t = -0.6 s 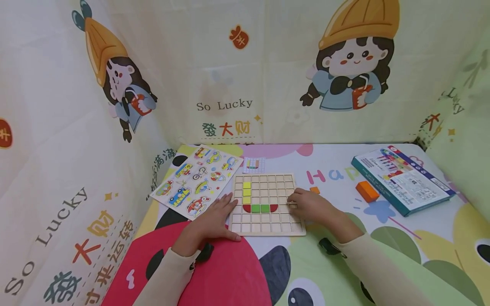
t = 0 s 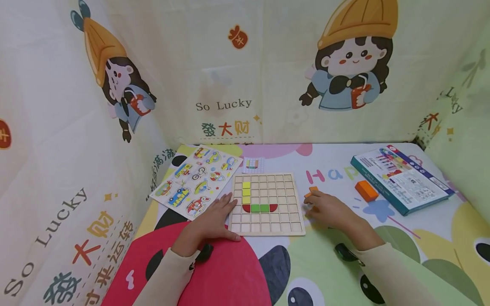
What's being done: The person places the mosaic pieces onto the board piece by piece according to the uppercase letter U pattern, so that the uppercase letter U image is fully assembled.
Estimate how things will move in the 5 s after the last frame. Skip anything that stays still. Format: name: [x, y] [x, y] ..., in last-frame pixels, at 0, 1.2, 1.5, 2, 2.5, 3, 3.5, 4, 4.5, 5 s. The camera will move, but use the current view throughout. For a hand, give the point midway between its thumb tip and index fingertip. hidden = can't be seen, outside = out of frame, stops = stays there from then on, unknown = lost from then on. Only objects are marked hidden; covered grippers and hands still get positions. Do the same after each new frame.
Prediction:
orange square tile: hidden [316, 209] [317, 209] [314, 207] [306, 204] [297, 201] [288, 198] [280, 197] [274, 198] [273, 199]
right hand: [307, 212] [314, 217] [316, 216] [314, 213] [306, 209] [296, 205] [286, 203] [277, 202] [271, 202] [271, 203]

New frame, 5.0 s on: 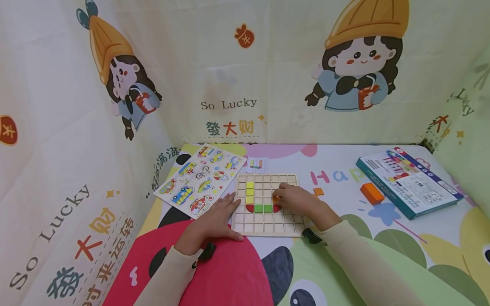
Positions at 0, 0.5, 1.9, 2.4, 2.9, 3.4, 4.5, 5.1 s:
orange square tile: hidden hidden [313, 198] [311, 196] [299, 192] [289, 190] [278, 191] [276, 191]
right hand: [274, 204] [278, 201] [314, 199] [311, 199] [298, 195] [286, 195] [275, 193] [273, 193]

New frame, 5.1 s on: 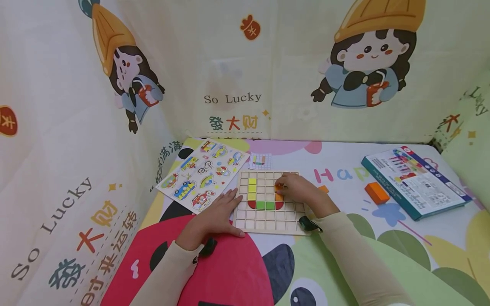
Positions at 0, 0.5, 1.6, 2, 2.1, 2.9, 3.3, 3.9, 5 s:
orange square tile: [324, 189] [324, 189] hidden hidden hidden [322, 189] [323, 188] [317, 187] [293, 182]
right hand: [276, 191] [276, 191] [301, 189] [315, 188] [317, 187] [324, 189] [324, 190] [318, 189] [292, 184]

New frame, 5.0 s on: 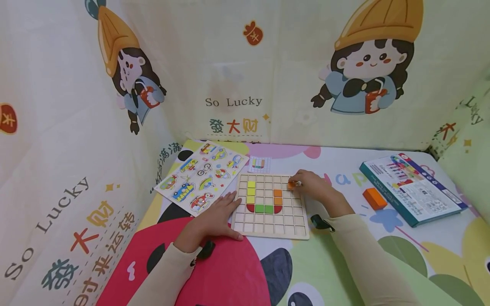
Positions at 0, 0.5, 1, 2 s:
orange square tile: [292, 185] [282, 184] [279, 184] hidden
right hand: [291, 188] [281, 187] [277, 187] unknown

